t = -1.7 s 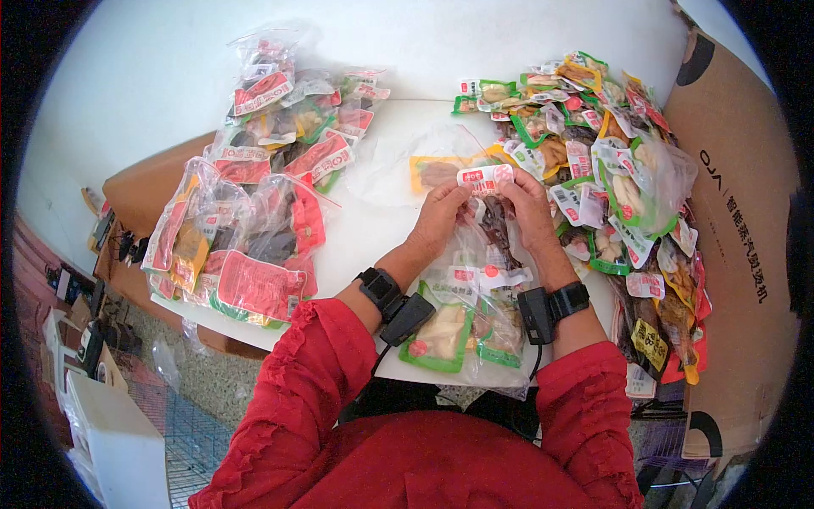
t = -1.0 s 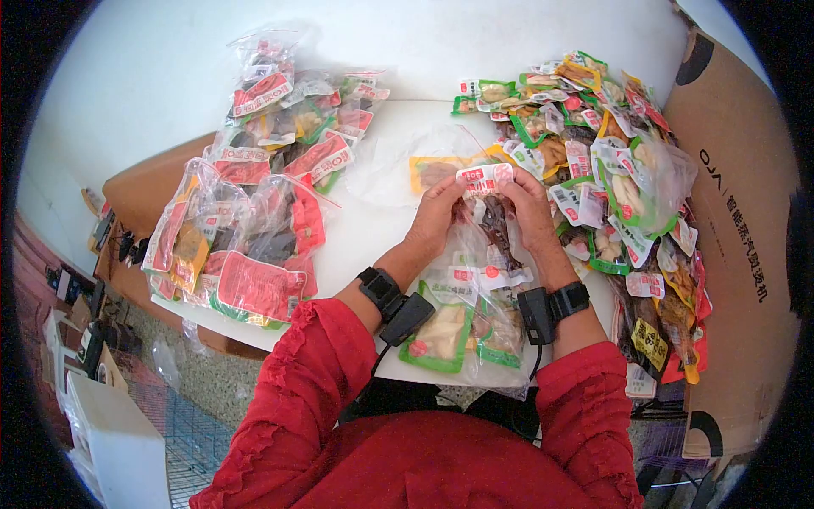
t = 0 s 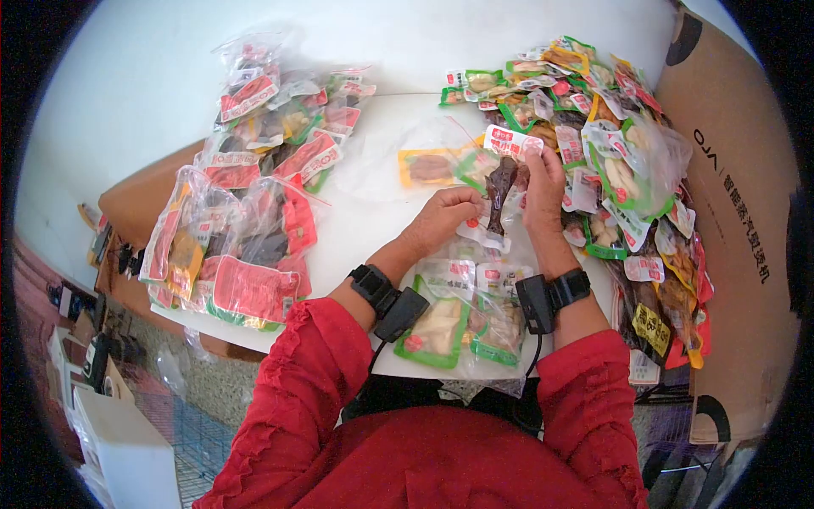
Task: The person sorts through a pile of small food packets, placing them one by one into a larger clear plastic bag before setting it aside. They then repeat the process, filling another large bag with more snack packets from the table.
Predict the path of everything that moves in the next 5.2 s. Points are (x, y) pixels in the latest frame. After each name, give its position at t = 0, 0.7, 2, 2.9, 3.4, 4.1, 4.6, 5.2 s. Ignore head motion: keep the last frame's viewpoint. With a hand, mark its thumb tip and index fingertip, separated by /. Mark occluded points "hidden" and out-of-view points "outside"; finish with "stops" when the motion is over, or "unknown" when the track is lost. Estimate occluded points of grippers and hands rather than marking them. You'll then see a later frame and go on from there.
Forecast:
dark duck leg packet: (500, 186) (542, 147) (443, 252) (448, 285) stops
clear zip bag with snack packets: (468, 299) (473, 289) (455, 283) (458, 273) (460, 275) (467, 279) (468, 280) (459, 287)
left hand: (481, 210)/(484, 215) (463, 197)/(475, 189) (466, 172)/(464, 174) (457, 187)/(457, 200) (447, 183)/(454, 192) (447, 191)/(455, 198) stops
right hand: (533, 147)/(524, 145) (586, 141)/(592, 132) (467, 212)/(455, 214) (481, 194)/(475, 198) (478, 194)/(474, 195) (480, 194)/(476, 194) (475, 191)/(472, 192) (564, 146)/(563, 147)

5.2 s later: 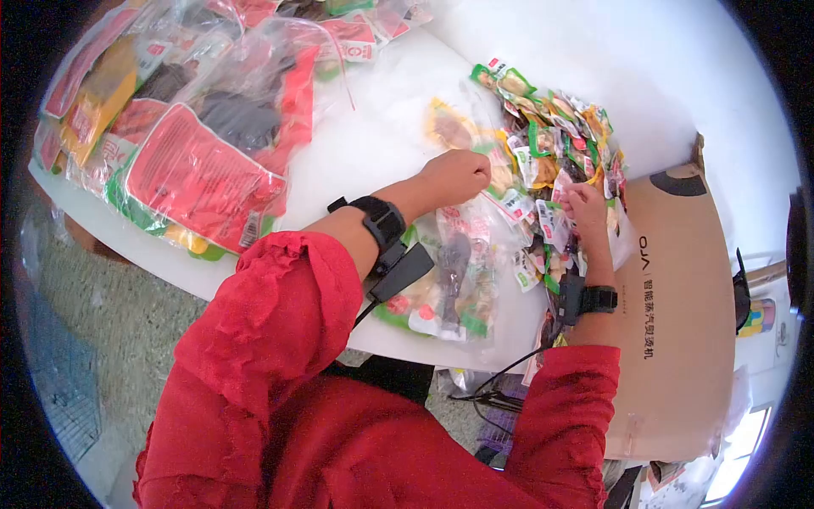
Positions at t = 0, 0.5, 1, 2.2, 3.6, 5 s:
clear zip bag with snack packets: (452, 270) (454, 267) (456, 266) (468, 270) (472, 288) (472, 288)
red and white snack packet: hidden hidden hidden (536, 159) (536, 182) (514, 165)
left hand: (484, 179)/(481, 184) (483, 180)/(480, 188) (481, 181)/(481, 191) (503, 134)/(512, 161) (509, 204)/(505, 204) (507, 166)/(507, 172)
right hand: (570, 193)/(566, 192) (610, 189)/(609, 186) (590, 170)/(590, 165) (540, 226)/(555, 189) (534, 199)/(527, 188) (531, 199)/(519, 194)

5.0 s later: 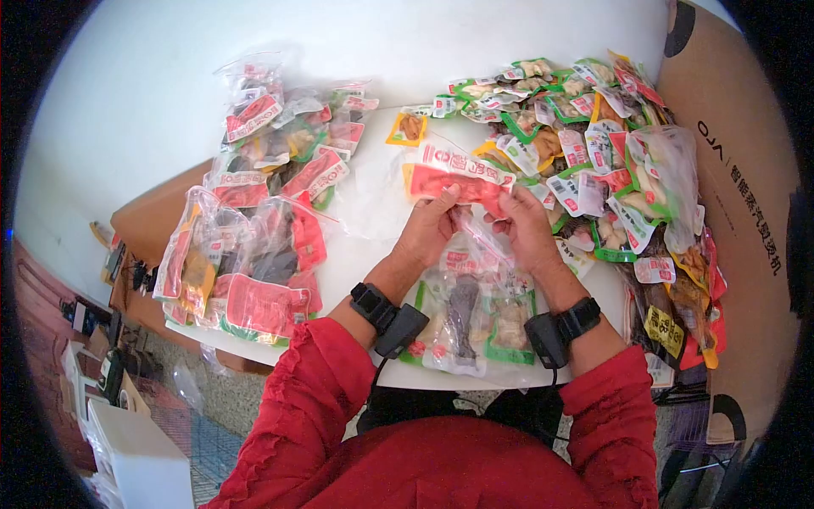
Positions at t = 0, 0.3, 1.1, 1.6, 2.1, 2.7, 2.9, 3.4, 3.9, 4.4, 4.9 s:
clear zip bag with snack packets: (471, 303) (471, 303) (471, 303) (471, 303) (471, 303) (479, 296) (482, 298) (484, 299) (470, 318) (474, 316) (438, 236)
red and white snack packet: (463, 178) (488, 189) (507, 193) (497, 201) (497, 202) (510, 195) (502, 241) (503, 248) (481, 326) (478, 330) (443, 279)
left hand: (450, 186)/(465, 187) (460, 191)/(475, 186) (483, 230)/(493, 222) (487, 221)/(493, 194) (479, 218)/(489, 195) (477, 207)/(472, 203) (476, 200)/(465, 195) (456, 206)/(450, 206) (499, 171)/(495, 168) (501, 219)/(501, 193) (410, 191)/(413, 181)
right hand: (503, 193)/(494, 196) (537, 180)/(529, 179) (536, 175)/(523, 166) (518, 181)/(503, 179) (517, 181)/(504, 183) (529, 179)/(518, 178) (504, 209)/(492, 209) (510, 222)/(500, 213) (507, 274)/(492, 270) (497, 242)/(503, 245) (531, 194)/(518, 169)

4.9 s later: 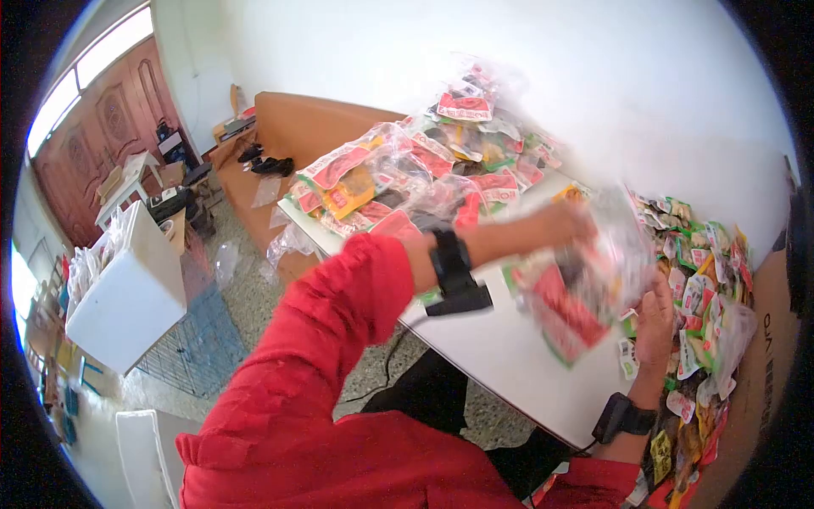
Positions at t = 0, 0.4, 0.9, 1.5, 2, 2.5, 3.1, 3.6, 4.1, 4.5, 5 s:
clear zip bag with snack packets: (582, 280) (469, 123) (451, 158) stops
red and white snack packet: (565, 312) (464, 139) (445, 174) stops
empty clear zip bag: (543, 234) (543, 234) (543, 234) (549, 251) (558, 308) (545, 328) (544, 356) (555, 359) stops
green-edged pale snack packet: hidden (611, 277) (611, 277) (611, 277) (611, 277) (611, 277) (611, 277) (611, 277) (610, 274) (611, 273) (644, 266)
left hand: (587, 240)/(588, 236) (470, 83)/(471, 84) (450, 119)/(442, 95) (524, 279)/(537, 252) (542, 342)/(546, 334) (601, 273)/(604, 270) (604, 312)/(605, 312) (596, 297)/(596, 296) (603, 283)/(598, 291) (603, 283)/(599, 290) (613, 293)/(608, 294)
right hand: (647, 289)/(646, 270) (621, 293)/(615, 286) (604, 300)/(601, 298) (599, 308)/(595, 307) (618, 295)/(614, 291) (627, 296)/(616, 290) (601, 310)/(601, 307) (631, 297)/(628, 289) (606, 279)/(619, 256) (603, 279)/(619, 263) (650, 269)/(654, 265)

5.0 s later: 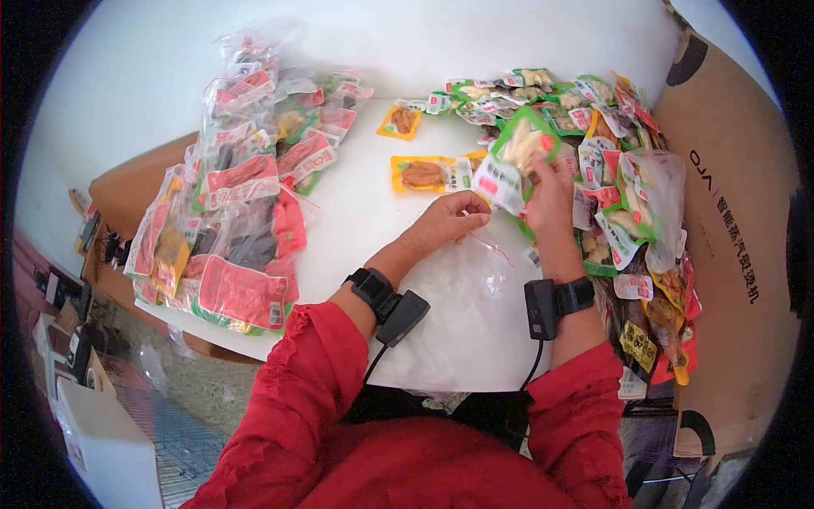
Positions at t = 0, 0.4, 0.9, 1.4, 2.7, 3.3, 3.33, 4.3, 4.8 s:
empty clear zip bag: (458, 308) (454, 294) (444, 304) stops
green-edged pale snack packet: (515, 158) (466, 158) (474, 202) (477, 207) (480, 217) (484, 213) stops
left hand: (488, 213)/(484, 213) (453, 176)/(454, 183) (459, 184)/(463, 186) (463, 187)/(469, 184) (455, 177)/(471, 183) (464, 194)/(462, 203) (464, 194)/(462, 203) (468, 190)/(475, 196) (470, 195)/(474, 202)
right hand: (524, 161)/(528, 153) (498, 170)/(491, 161) (485, 192)/(472, 183) (492, 179)/(480, 178) (502, 175)/(487, 176) (510, 174)/(499, 170) stops

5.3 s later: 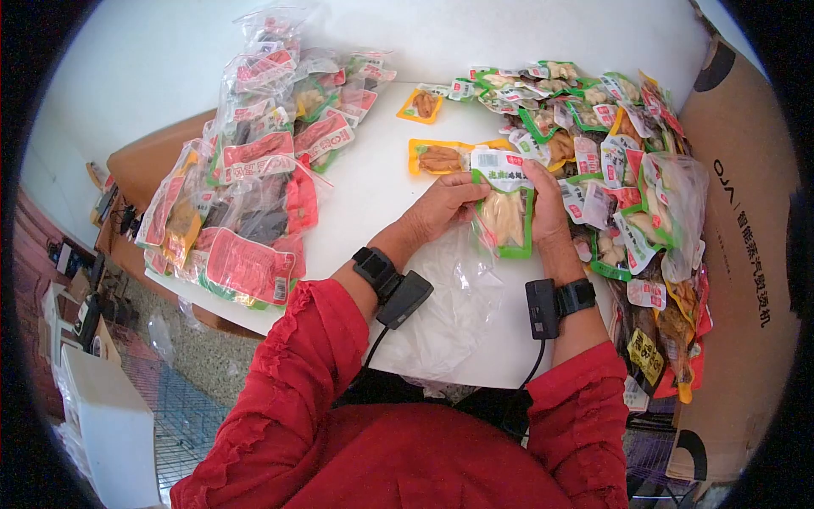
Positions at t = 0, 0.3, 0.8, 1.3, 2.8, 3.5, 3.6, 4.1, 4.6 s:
empty clear zip bag: (448, 295) (447, 296) (440, 301) (436, 305) (458, 294) (458, 294) (458, 294) (461, 291) (466, 290)
green-edged pale snack packet: (502, 202) (502, 202) (508, 198) (509, 196) (515, 168) (515, 169) (515, 170) (531, 164) (522, 171)
left hand: (486, 184)/(489, 189) (484, 186)/(490, 189) (500, 216)/(510, 196) (495, 227)/(510, 195) (488, 186)/(489, 191) (486, 187)/(488, 192) (485, 187)/(488, 192) (480, 199)/(482, 191) (492, 203)/(492, 200)
right hand: (530, 164)/(513, 161) (531, 164)/(513, 162) (537, 161)/(523, 158) (539, 159)/(525, 155) (538, 156)/(523, 155) (544, 156)/(530, 153) (545, 156)/(529, 154) (561, 152)/(557, 154) (552, 161)/(555, 141)

